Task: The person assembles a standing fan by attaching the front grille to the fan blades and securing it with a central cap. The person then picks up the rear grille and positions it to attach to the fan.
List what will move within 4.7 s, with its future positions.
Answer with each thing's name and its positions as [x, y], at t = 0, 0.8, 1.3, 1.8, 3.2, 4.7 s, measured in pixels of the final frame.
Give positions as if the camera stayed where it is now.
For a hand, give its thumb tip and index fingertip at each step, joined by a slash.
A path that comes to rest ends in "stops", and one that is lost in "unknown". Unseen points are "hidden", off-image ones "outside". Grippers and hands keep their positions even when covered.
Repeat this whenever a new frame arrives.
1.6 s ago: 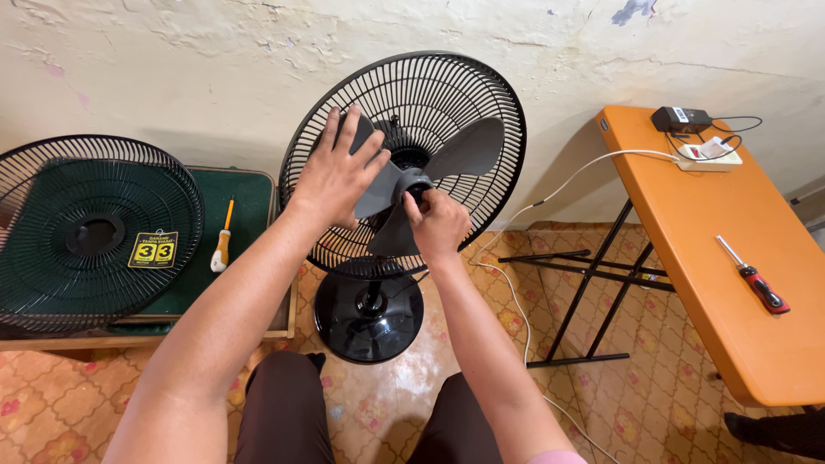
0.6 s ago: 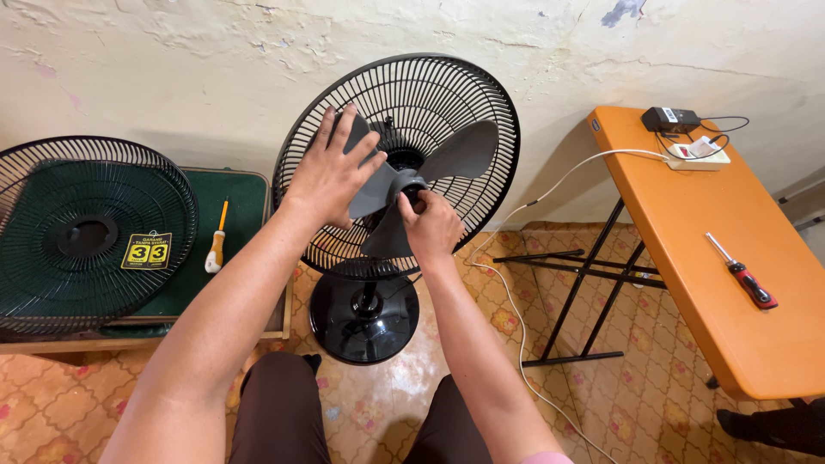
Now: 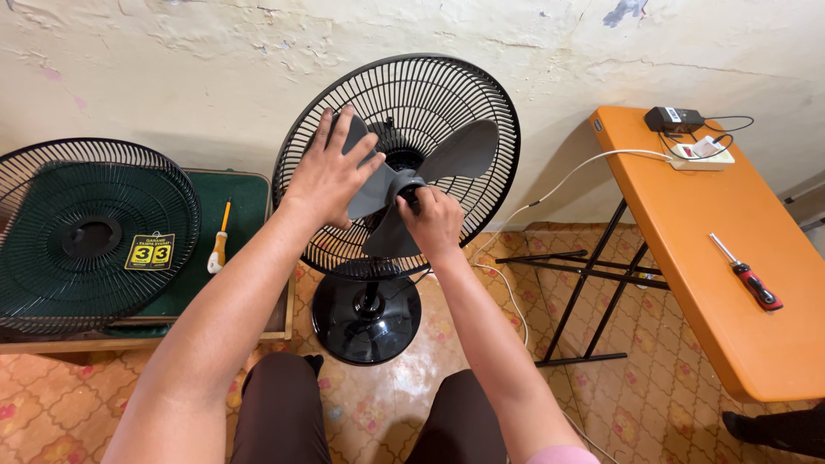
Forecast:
left hand: [340, 224]/[381, 153] [340, 217]/[385, 152] [327, 210]/[326, 172] [284, 220]/[265, 176] [302, 222]/[263, 178] [272, 177]/[274, 176]
right hand: [400, 200]/[417, 200] [402, 202]/[421, 196] [490, 179]/[505, 168] [492, 205]/[492, 197] [493, 234]/[498, 227] [525, 175]/[511, 184]

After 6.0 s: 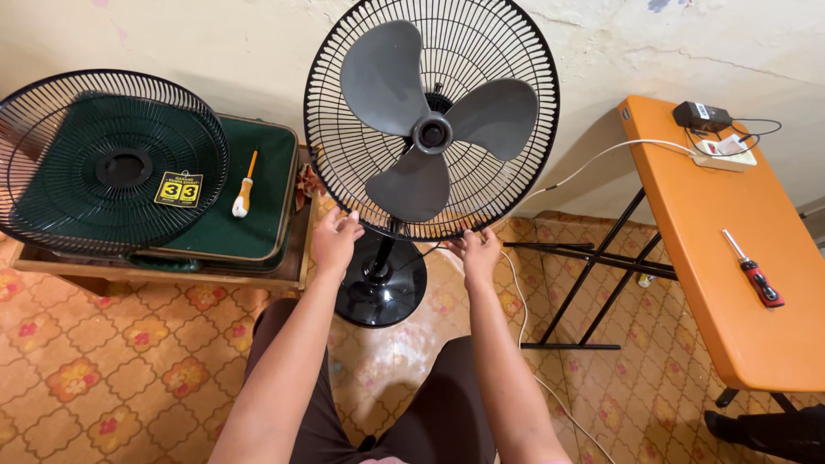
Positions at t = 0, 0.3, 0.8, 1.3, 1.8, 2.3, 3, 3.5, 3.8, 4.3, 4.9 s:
left hand: [355, 212]/[342, 203] [354, 207]/[343, 199] [341, 205]/[323, 187] [380, 184]/[373, 169] [384, 190]/[376, 160] [379, 189]/[369, 155] [384, 185]/[379, 156] [375, 200]/[368, 167] [370, 201]/[364, 165] [361, 206]/[353, 174] [340, 206]/[326, 175]
right hand: [469, 231]/[471, 222] [470, 227]/[482, 220] [465, 240]/[494, 226] [430, 191]/[435, 184] [477, 161]/[483, 144] [420, 194]/[425, 177] [426, 211]/[430, 196] [465, 176]/[480, 143] [424, 219]/[436, 184] [454, 193]/[477, 162] [457, 195]/[475, 169]

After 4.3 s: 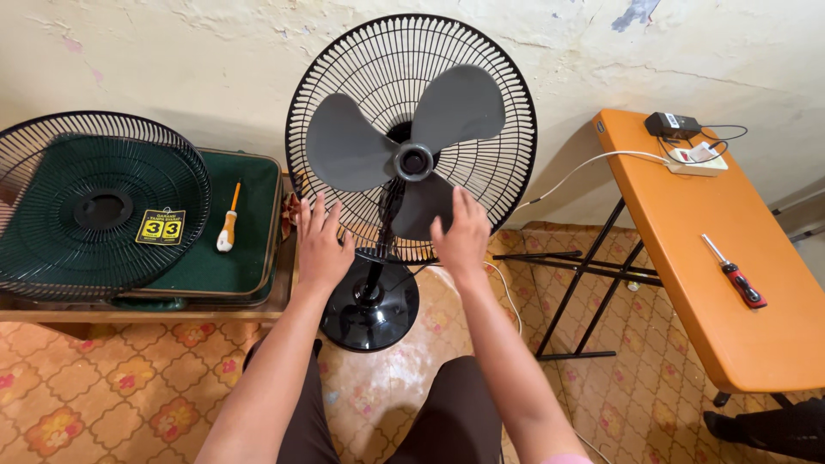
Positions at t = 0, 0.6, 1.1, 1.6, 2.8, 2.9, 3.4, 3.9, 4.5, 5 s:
left hand: [347, 233]/[338, 202] [327, 235]/[311, 206] [324, 232]/[299, 203] [330, 231]/[313, 208] [332, 239]/[325, 232] [333, 238]/[326, 232] [323, 233]/[318, 225] [325, 234]/[318, 227] [321, 229]/[315, 219] [312, 254]/[308, 244]
right hand: [439, 216]/[459, 185] [442, 218]/[457, 191] [405, 240]/[424, 204] [455, 195]/[463, 176] [466, 235]/[479, 221] [466, 233]/[480, 217] [455, 246]/[467, 234] [458, 242]/[471, 229] [471, 241]/[484, 232] [438, 275]/[450, 265]

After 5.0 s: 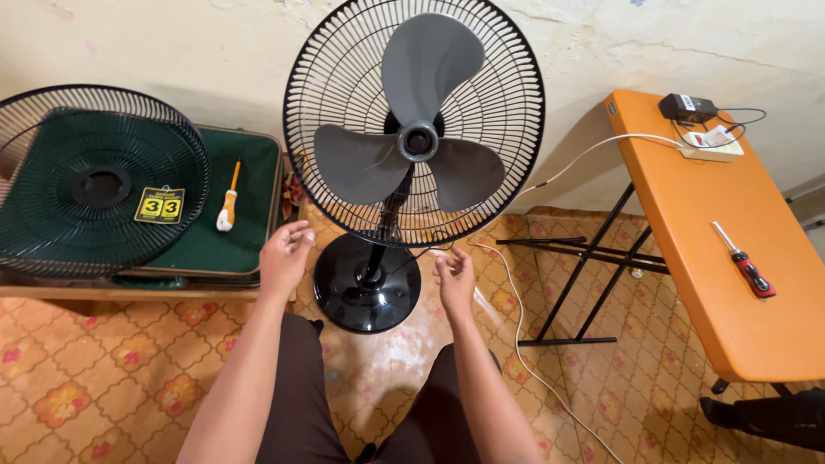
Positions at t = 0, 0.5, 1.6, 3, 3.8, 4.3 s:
black front grille with yellow tag: [101, 186] [101, 186] [67, 185] [404, 212] [438, 157] [439, 151]
left hand: [311, 234]/[307, 223] [289, 256]/[286, 244] [100, 267]/[93, 283] [279, 179]/[257, 177] [349, 122]/[311, 87] [341, 115]/[310, 85]
right hand: [439, 257]/[452, 247] [393, 269]/[396, 259] [230, 249]/[229, 243] [498, 253]/[520, 224] [548, 154]/[563, 145] [548, 150]/[567, 136]

